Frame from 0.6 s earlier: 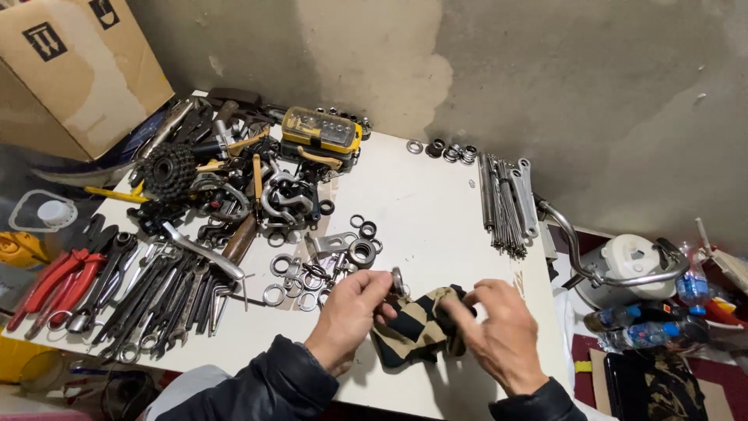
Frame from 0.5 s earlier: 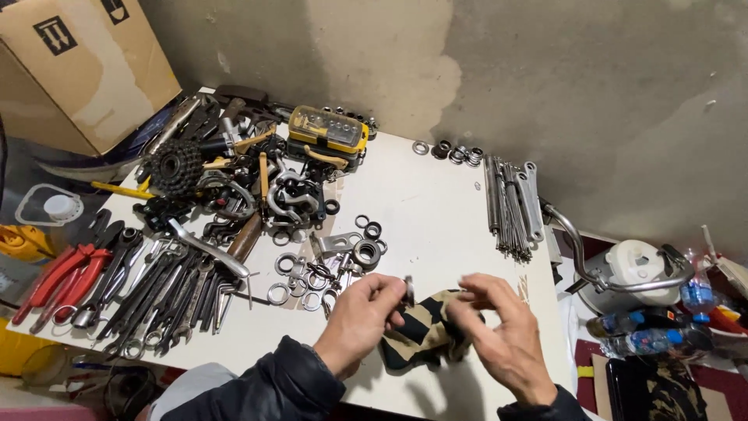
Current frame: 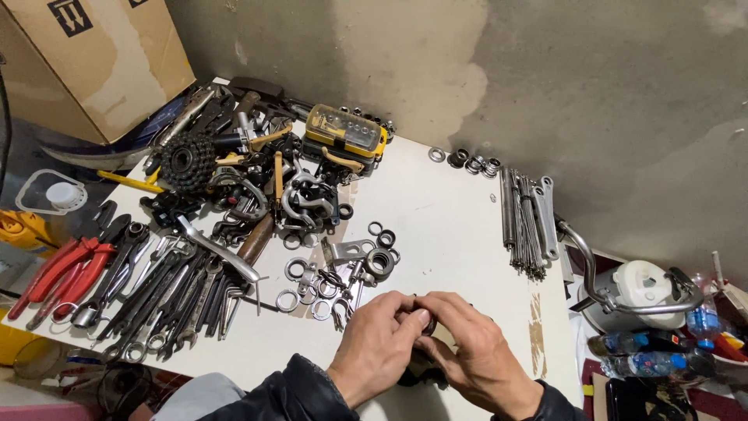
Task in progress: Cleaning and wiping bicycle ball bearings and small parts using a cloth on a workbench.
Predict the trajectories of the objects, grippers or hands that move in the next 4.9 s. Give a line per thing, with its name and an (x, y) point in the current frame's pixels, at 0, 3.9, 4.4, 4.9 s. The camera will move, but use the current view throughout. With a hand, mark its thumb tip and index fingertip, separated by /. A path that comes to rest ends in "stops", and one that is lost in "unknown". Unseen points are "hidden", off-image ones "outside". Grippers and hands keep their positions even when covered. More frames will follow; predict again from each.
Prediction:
black and tan striped cloth: (428, 357) (436, 337) stops
steel bearing race ring: (425, 320) (502, 161) (497, 165) (497, 165)
right hand: (418, 334)/(417, 301) (497, 162)/(504, 162) (497, 164)/(505, 156) (396, 273)/(398, 247)

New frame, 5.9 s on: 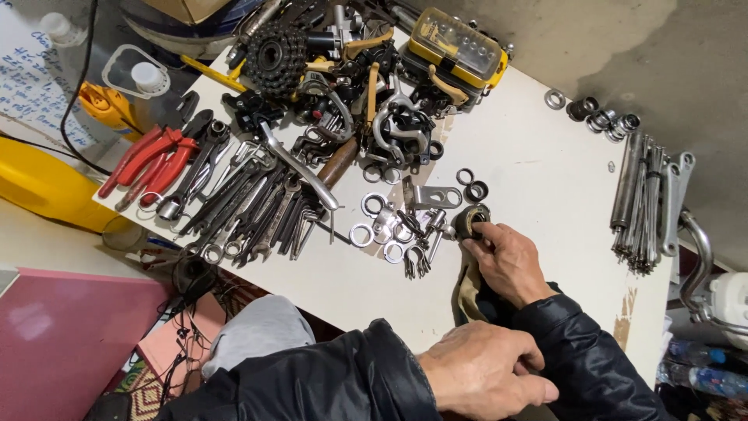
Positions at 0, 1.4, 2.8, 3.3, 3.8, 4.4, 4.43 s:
flat silver ring: (361, 235) (361, 235) (361, 235) (361, 235) (363, 242) (405, 250) (413, 247)
U-shaped metal cable clamps: (416, 262) hidden hidden hidden hidden (422, 283) (422, 282)
left hand: (558, 388)/(539, 371) outside outside outside outside/(611, 413) outside/(611, 406) outside/(610, 404)
right hand: (469, 242)/(472, 228) (396, 253)/(409, 240) (404, 278)/(405, 271) (379, 250)/(385, 256) (361, 254)/(368, 249) (399, 253)/(406, 261) (410, 251)/(415, 256)

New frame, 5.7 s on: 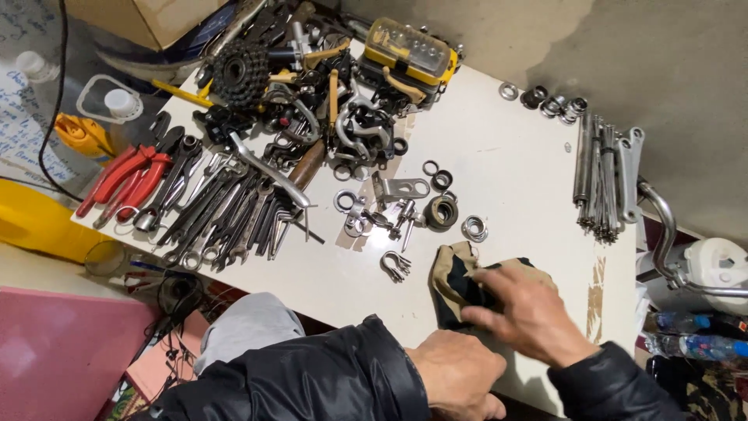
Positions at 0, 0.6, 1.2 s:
black and tan striped cloth: (479, 287) (500, 294) (530, 320)
left hand: (502, 414)/(477, 386) (513, 348)/(482, 322) (501, 243)/(511, 272)
right hand: (464, 316)/(474, 274) (518, 296)/(520, 292) (515, 321)/(515, 267)

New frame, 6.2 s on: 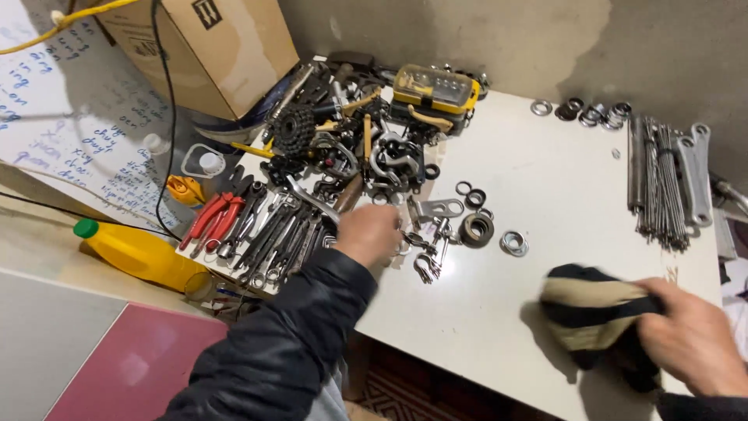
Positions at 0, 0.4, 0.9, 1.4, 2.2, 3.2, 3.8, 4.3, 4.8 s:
black and tan striped cloth: (596, 316) (563, 322) (565, 324) (565, 326) (565, 323) (594, 262) (566, 279) (583, 279) (547, 317)
flat silver ring: (512, 241) (512, 241) (512, 241) (512, 241) (514, 239) (573, 255) (574, 261) (575, 268) (516, 283)
left hand: (393, 232)/(394, 238) (397, 239)/(381, 229) (384, 231)/(379, 231) (383, 235)/(378, 237) (502, 254)/(497, 252) (571, 258)/(569, 259) (561, 270)/(564, 267) (572, 273)/(571, 272) (516, 273)/(503, 287)
right hand: (660, 324)/(630, 291) (620, 320)/(581, 295) (619, 320)/(586, 298) (620, 325)/(586, 300) (617, 315)/(600, 303) (608, 273)/(597, 249) (561, 278)/(565, 261) (583, 269)/(574, 248) (600, 348)/(568, 301)

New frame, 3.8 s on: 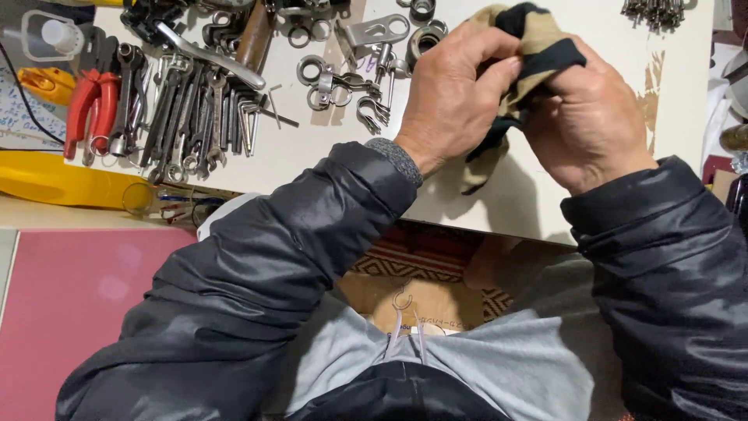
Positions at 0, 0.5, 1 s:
black and tan striped cloth: (526, 70) (548, 62) (507, 135)
flat silver ring: (538, 41) (537, 44) (471, 102)
left hand: (520, 60)/(525, 54) (534, 54)/(533, 57) (470, 91)/(457, 113)
right hand: (520, 68)/(525, 40) (549, 46)/(538, 20) (565, 154)/(531, 111)

